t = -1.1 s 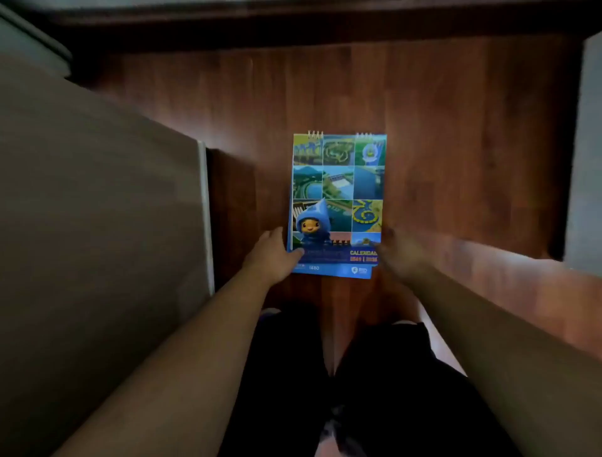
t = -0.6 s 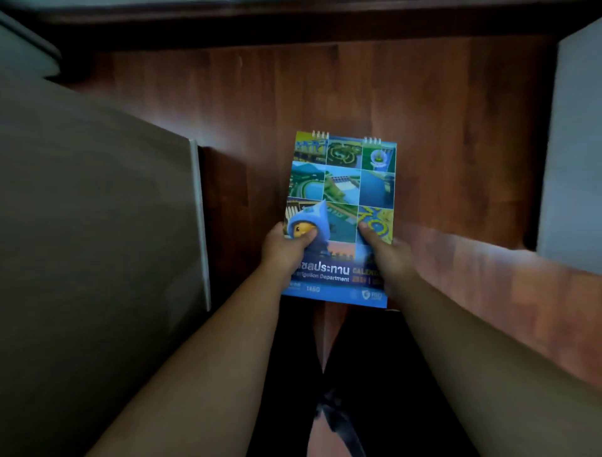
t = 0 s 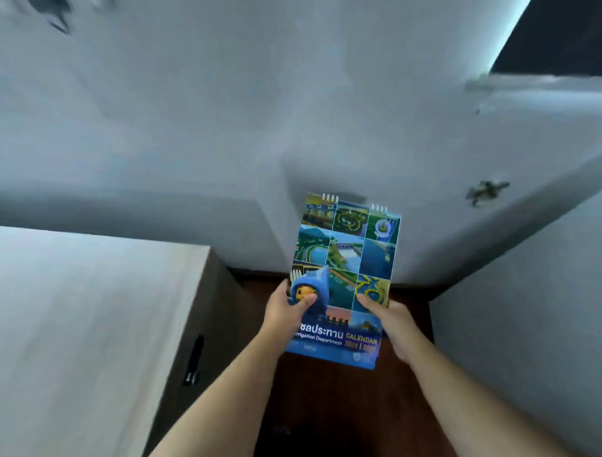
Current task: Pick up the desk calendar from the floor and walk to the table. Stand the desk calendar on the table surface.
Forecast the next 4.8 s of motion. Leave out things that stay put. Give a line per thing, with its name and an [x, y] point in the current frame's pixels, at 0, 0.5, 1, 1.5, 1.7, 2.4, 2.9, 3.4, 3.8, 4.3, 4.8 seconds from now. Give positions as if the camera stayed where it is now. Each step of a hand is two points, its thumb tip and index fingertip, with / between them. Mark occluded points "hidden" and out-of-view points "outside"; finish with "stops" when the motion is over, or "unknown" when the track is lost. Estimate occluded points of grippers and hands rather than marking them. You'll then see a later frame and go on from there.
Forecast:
blue spiral-bound desk calendar: [344, 281] [27, 218] hidden hidden hidden hidden hidden hidden hidden hidden hidden
left hand: [315, 294]/[308, 286] outside unknown
right hand: [355, 299]/[356, 301] [113, 207]/[110, 179] unknown

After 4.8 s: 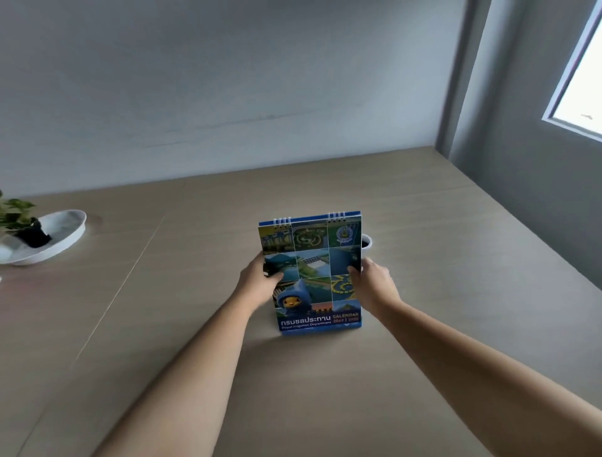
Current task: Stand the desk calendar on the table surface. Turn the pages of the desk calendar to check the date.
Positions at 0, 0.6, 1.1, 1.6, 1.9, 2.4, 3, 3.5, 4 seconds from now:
blue spiral-bound desk calendar: [314, 273] [316, 273] [316, 270] [319, 265] [322, 266] [322, 267] [324, 276] [320, 259] [325, 264]
left hand: [283, 273]/[279, 257] [280, 270]/[276, 255] [266, 240]/[277, 245] [285, 243]/[287, 239] [284, 245]/[286, 238] [283, 249]/[284, 242] [287, 244]/[288, 242] [257, 213]/[292, 229] [291, 235]/[290, 232]
right hand: [354, 265]/[356, 270] [356, 291]/[362, 274] [396, 224]/[373, 242] [351, 215]/[344, 206] [363, 262]/[365, 230] [357, 285]/[370, 248] [358, 287]/[354, 294] [396, 148]/[357, 162] [359, 242]/[361, 234]

